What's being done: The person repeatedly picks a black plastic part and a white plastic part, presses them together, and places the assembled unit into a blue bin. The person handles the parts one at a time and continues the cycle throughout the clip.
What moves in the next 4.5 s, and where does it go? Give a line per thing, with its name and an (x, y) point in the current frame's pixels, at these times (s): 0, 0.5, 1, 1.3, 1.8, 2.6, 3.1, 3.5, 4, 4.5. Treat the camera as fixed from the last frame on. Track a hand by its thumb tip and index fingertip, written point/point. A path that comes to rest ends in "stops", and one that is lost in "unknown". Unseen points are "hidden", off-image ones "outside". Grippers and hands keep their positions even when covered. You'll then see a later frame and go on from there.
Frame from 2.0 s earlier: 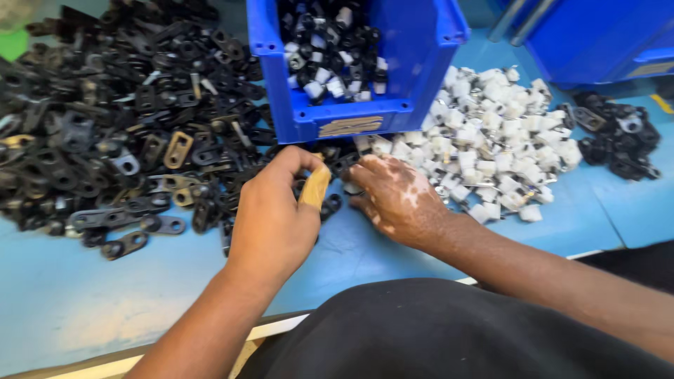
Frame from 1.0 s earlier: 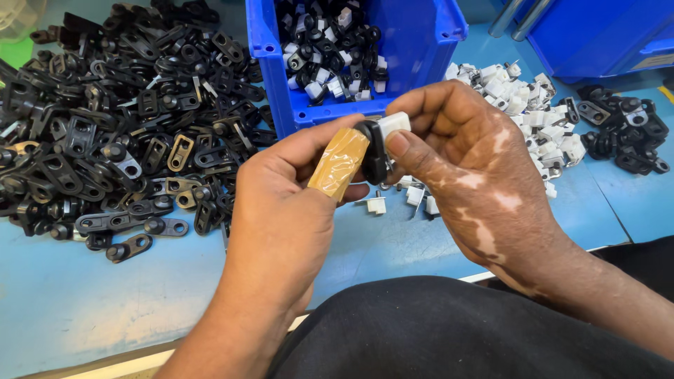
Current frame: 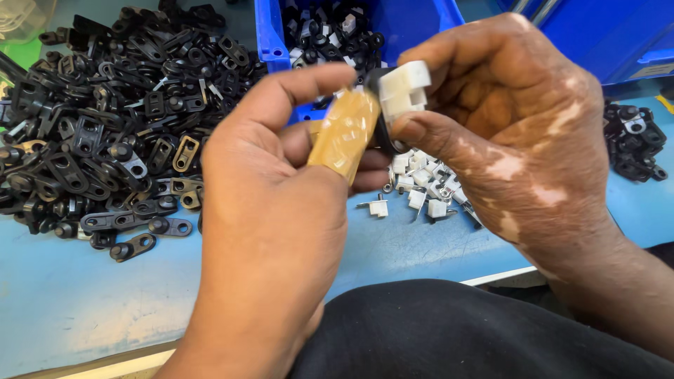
white plastic switch part: (403, 91) (454, 60) (469, 60) (476, 56) (504, 70) (431, 128) (424, 144) (344, 26) hidden hidden
black oblong plastic part: (379, 108) (427, 67) (427, 96) (416, 82) (421, 87) (427, 93) (408, 129) hidden hidden hidden
left hand: (366, 114)/(357, 75) (396, 118)/(391, 84) (388, 118)/(380, 84) (407, 55)/(396, 34) (413, 79)/(391, 36) (384, 120)/(386, 63) (344, 120)/(369, 127) (323, 240)/(314, 215) (320, 201)/(322, 175) (285, 182)/(287, 156)
right hand: (398, 116)/(419, 54) (450, 87)/(471, 55) (439, 82)/(467, 47) (451, 101)/(464, 80) (463, 62)/(462, 67) (401, 175)/(458, 106) (404, 182)/(437, 116) (402, 106)/(417, 84) (419, 227)/(388, 228) (420, 227)/(416, 206)

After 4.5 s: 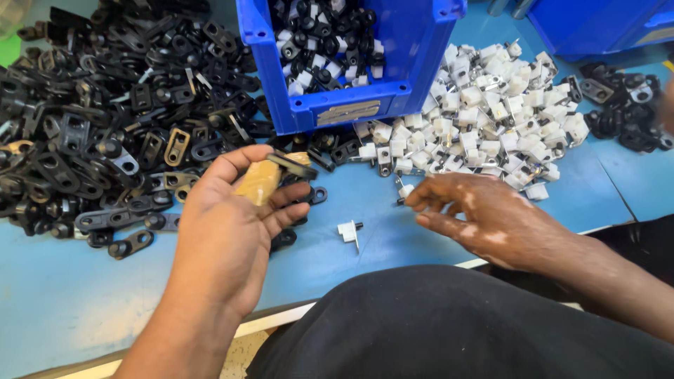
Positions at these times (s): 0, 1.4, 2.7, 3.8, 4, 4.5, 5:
white plastic switch part: (406, 193) (363, 109) (403, 57) (443, 77) (441, 96) (422, 100) (331, 21)
black oblong plastic part: (292, 165) (339, 132) (374, 65) (432, 46) (458, 43) (414, 68) hidden
left hand: (268, 183)/(269, 155) (307, 123)/(335, 127) (346, 111)/(338, 77) (422, 17)/outside (403, 101)/(390, 53) (345, 132)/(346, 68) (302, 188)/(292, 157)
right hand: (412, 222)/(407, 199) (375, 122)/(360, 95) (369, 101)/(410, 61) (444, 112)/(474, 57) (419, 135)/(469, 46) (401, 151)/(454, 80) (413, 129)/(418, 89)

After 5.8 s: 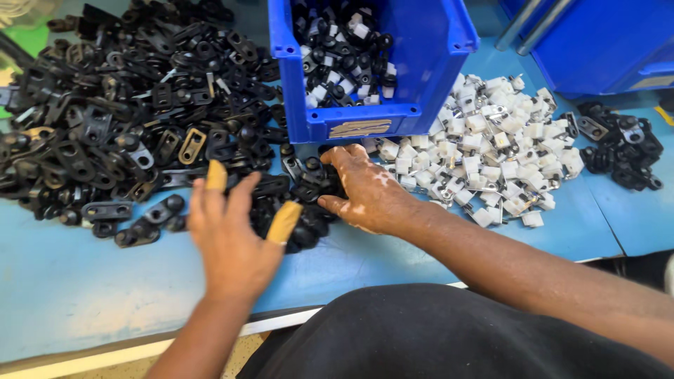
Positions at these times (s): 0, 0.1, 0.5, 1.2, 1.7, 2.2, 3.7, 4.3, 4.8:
bunch of black plastic parts: (290, 208) (287, 207) (288, 219) (308, 186) (308, 186) (305, 207) (185, 183) (249, 209) (295, 205)
pile of white plastic parts: (487, 145) (487, 145) (487, 145) (487, 145) (502, 119) (452, 133) (453, 147) stops
left hand: (287, 217)/(249, 183) (298, 222)/(260, 189) (308, 169)/(285, 142) (424, 168)/(380, 126) (412, 180)/(416, 129) (304, 259)/(280, 187) (159, 197)/(91, 182) (262, 276)/(243, 237) (329, 234)/(305, 185)
right hand: (321, 204)/(327, 159) (319, 212)/(323, 173) (318, 199)/(328, 162) (566, 138)/(593, 133) (435, 209)/(468, 157) (380, 245)/(401, 160) (159, 154)/(181, 129) (277, 217)/(271, 193) (384, 211)/(384, 191)

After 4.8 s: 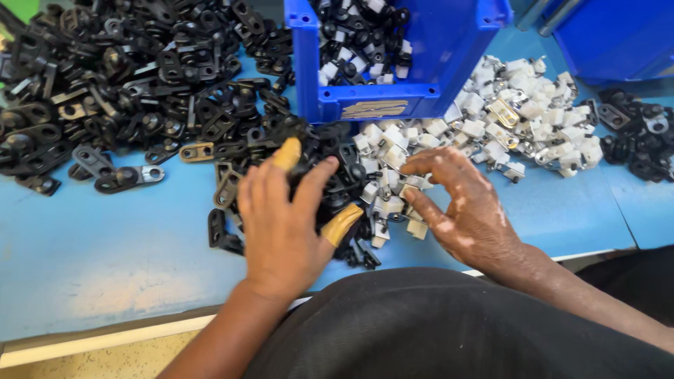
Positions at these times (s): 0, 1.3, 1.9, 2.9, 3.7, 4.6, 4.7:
white plastic switch part: hidden hidden hidden hidden (454, 178) (470, 165) (461, 145)
black oblong plastic part: hidden hidden hidden (291, 169) (316, 173) (400, 171) (411, 169)
bunch of black plastic parts: (311, 184) (330, 193) stops
pile of white plastic parts: (484, 132) (484, 132) (507, 123) (527, 112) (526, 121) stops
left hand: (348, 216)/(327, 162) (325, 209)/(310, 168) (311, 154)/(333, 135) (324, 181)/(322, 143) (325, 199)/(317, 152) (381, 162)/(400, 158) (389, 153)/(413, 157)
right hand: (407, 195)/(409, 174) (428, 220)/(412, 197) (555, 71)/(565, 78) (461, 146)/(446, 145) (460, 176)/(455, 166) (465, 185)/(466, 164) (478, 168)/(466, 146)

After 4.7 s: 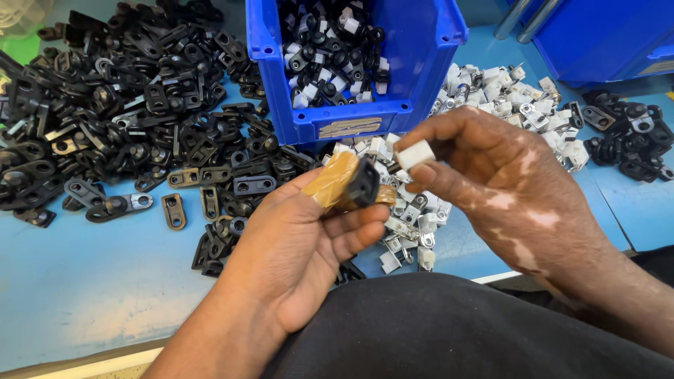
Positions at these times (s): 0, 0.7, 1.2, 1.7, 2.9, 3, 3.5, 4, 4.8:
white plastic switch part: (415, 156) (408, 118) (414, 120) (439, 95) (408, 131) (400, 150) (432, 132) (332, 40) hidden
black oblong plastic part: (362, 183) (373, 177) (384, 171) (375, 133) (390, 110) (392, 114) (405, 129) hidden hidden
left hand: (339, 169)/(364, 171) (396, 136)/(395, 90) (381, 130)/(379, 102) (352, 135)/(351, 105) (345, 102)/(348, 76) (375, 138)/(364, 98) (356, 149)/(363, 82) (293, 176)/(298, 153) (290, 189)/(316, 183)
right hand: (420, 178)/(412, 158) (413, 148)/(403, 123) (405, 160)/(434, 111) (394, 126)/(420, 95) (367, 187)/(428, 106) (353, 190)/(420, 95) (410, 195)/(468, 111) (441, 174)/(455, 142) (443, 275)/(431, 254)

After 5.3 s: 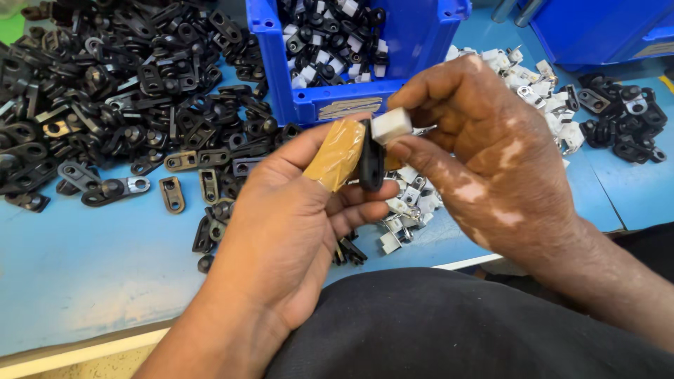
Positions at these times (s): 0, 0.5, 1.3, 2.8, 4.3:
white plastic switch part: (391, 125) (379, 111) (402, 83) (407, 118) hidden
black oblong plastic part: (371, 158) (380, 160) (382, 89) (411, 83) hidden
left hand: (346, 131)/(368, 130) (345, 144)/(352, 123) (371, 115)/(351, 77) (381, 106)/(380, 29) (331, 123)/(357, 127)
right hand: (398, 151)/(409, 105) (387, 129)/(373, 93) (392, 111)/(436, 70) (374, 131)/(426, 66) (395, 142)/(390, 111)

